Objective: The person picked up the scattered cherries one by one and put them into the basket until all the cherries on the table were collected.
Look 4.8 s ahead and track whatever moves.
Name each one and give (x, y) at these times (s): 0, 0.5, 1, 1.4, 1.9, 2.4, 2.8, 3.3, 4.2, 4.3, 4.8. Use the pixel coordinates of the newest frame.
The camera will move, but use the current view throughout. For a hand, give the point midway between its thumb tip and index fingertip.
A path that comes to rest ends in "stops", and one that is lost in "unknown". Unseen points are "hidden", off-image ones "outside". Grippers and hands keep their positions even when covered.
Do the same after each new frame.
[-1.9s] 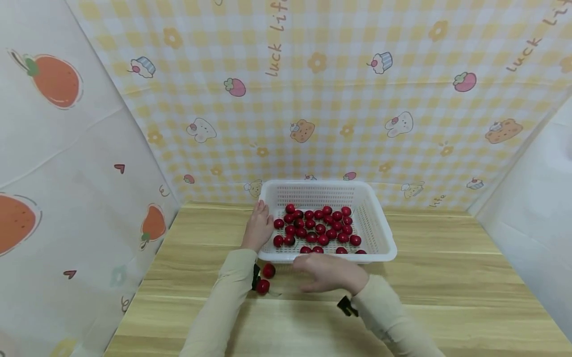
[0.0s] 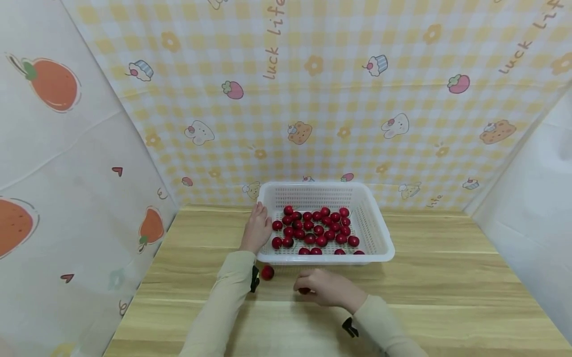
red cherry: (305, 290) (320, 247) (324, 212) stops
right hand: (295, 298) (313, 256) (322, 222) (321, 219) (319, 219) (305, 235) (278, 291) (261, 291) (289, 297) (291, 298) (305, 286)

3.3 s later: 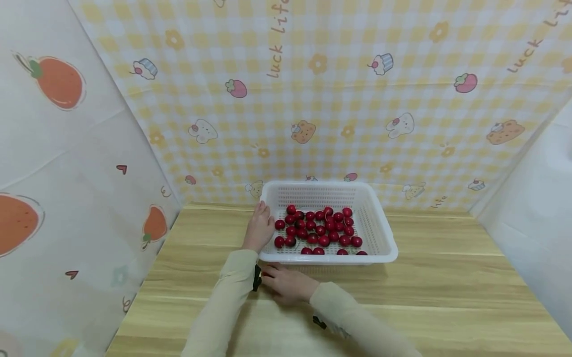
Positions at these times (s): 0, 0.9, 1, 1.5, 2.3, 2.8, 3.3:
red cherry: (266, 273) hidden hidden hidden (320, 202) (317, 207) hidden
right hand: (263, 290) (291, 297) (293, 298) (307, 286) (314, 208) (313, 209) unknown

